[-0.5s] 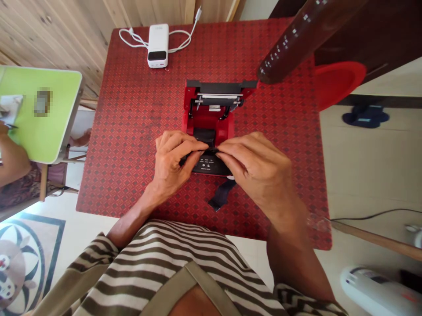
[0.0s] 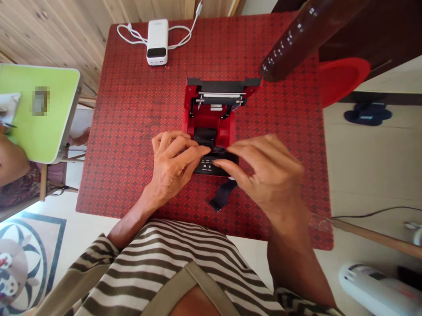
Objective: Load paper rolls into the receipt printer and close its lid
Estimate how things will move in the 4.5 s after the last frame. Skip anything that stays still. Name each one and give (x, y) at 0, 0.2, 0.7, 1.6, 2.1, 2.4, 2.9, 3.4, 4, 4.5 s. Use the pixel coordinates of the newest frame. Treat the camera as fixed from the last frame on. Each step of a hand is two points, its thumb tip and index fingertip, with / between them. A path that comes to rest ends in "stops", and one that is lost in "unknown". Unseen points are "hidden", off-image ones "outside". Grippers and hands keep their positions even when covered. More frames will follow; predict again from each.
black and red receipt printer with hinged lid: (212, 129) (212, 128) (212, 136) (210, 137) (210, 138) (211, 138) (211, 138) (211, 130) stops
black paper roll with white core: (206, 138) (205, 137) hidden hidden hidden hidden hidden (205, 137) (207, 135) (215, 136)
left hand: (201, 148)/(209, 151) (199, 150)/(209, 154) (198, 151)/(211, 155) (186, 142)/(177, 119) (183, 146)/(181, 128) (184, 151)/(182, 132) (185, 149)/(182, 131) (186, 150)/(182, 133) stops
right hand: (220, 153)/(220, 153) (250, 116)/(258, 59) (245, 142)/(226, 119) (231, 155)/(216, 147) (249, 162)/(243, 146) (242, 164)/(242, 148) (246, 161)/(249, 145) (236, 138)/(223, 137) (205, 136)/(198, 135) (215, 140)/(209, 134)

